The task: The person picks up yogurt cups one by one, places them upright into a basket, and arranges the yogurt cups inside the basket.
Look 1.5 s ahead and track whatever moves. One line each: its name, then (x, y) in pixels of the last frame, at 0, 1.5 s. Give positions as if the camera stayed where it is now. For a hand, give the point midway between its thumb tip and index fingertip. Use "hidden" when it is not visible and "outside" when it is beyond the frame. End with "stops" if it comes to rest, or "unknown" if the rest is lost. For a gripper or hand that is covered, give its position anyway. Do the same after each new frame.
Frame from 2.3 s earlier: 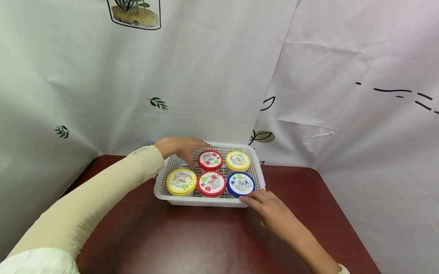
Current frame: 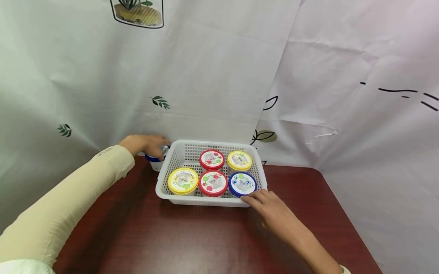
left hand: (161, 153) (154, 166)

